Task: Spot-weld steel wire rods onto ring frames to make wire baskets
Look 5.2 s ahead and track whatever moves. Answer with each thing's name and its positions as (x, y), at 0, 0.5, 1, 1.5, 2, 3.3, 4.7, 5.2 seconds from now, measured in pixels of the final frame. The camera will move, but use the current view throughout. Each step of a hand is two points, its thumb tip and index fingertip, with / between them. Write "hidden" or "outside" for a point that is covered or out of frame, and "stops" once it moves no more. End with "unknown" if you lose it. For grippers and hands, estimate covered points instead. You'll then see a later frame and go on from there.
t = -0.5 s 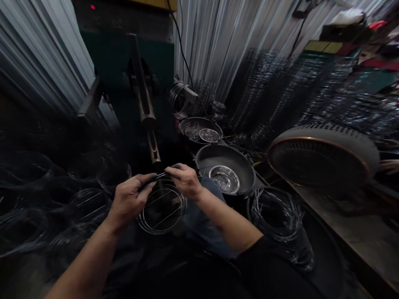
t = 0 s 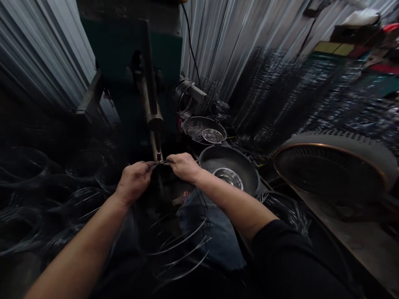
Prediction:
round steel wire basket frame: (175, 223) (171, 211) (171, 210) (168, 209) (166, 204) (162, 204) hidden hidden
left hand: (155, 166)/(157, 166) (154, 157)/(156, 155) (153, 156)/(157, 155) (155, 156)/(158, 157) (145, 162)/(145, 160) (143, 162)/(143, 159) unknown
right hand: (166, 163)/(164, 163) (166, 155)/(164, 156) (166, 155)/(164, 155) (165, 155)/(163, 156) (171, 153)/(173, 153) (170, 153)/(175, 154) (212, 170)/(212, 168) (224, 182)/(225, 182)

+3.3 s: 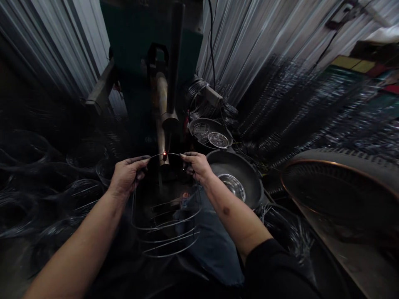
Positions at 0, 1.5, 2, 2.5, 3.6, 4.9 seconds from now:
round steel wire basket frame: (166, 208) hidden hidden (164, 192) (155, 195) (165, 180)
right hand: (178, 154)/(183, 156) (217, 175)/(216, 173) (226, 188)/(228, 188) (230, 186)/(231, 185) (174, 180)/(176, 182) (174, 172)/(175, 174)

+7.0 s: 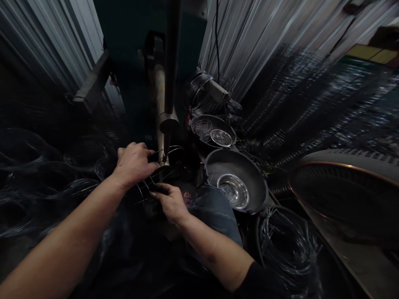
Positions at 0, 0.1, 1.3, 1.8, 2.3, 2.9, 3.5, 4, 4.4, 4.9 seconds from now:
round steel wire basket frame: (153, 176) (153, 176) (143, 227) (142, 227) (165, 198) (160, 204) (165, 227) (163, 206) (170, 200) (163, 185)
left hand: (158, 162)/(155, 156) (158, 162)/(155, 156) (125, 277)/(123, 253) (147, 258)/(153, 253) (151, 196)/(146, 195) (147, 211)/(146, 210) (159, 230)/(155, 211) (162, 210)/(159, 197) (168, 200)/(165, 188) (163, 186)/(162, 173)
right hand: (149, 193)/(148, 188) (150, 193)/(149, 189) (159, 212)/(166, 206) (219, 176)/(219, 176) (227, 192)/(229, 192) (210, 203)/(207, 198) (162, 216)/(165, 212) (224, 211)/(221, 208) (187, 191)/(186, 192) (173, 179)/(173, 179)

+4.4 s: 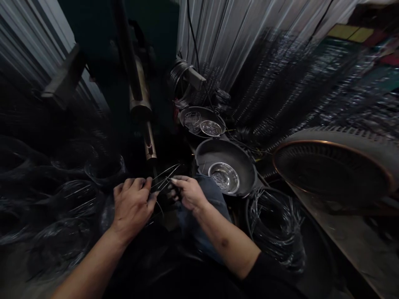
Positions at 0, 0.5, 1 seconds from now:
round steel wire basket frame: (156, 189) (147, 176) (142, 168)
left hand: (154, 190)/(151, 179) (147, 176)/(146, 165) (142, 162)/(142, 156)
right hand: (171, 179)/(171, 180) (155, 169)/(157, 169) (148, 155)/(152, 155)

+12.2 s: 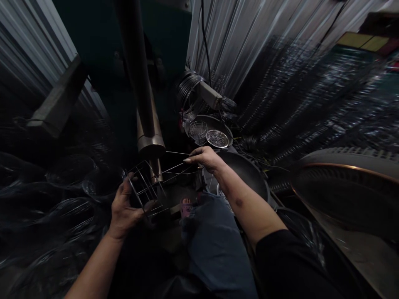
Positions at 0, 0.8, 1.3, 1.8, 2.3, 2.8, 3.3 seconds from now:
right hand: (184, 161)/(190, 160) (183, 160)/(187, 157) (195, 166)/(200, 166) (182, 165)/(187, 166) (180, 163)/(186, 163) (179, 160)/(185, 161) (180, 160)/(185, 160)

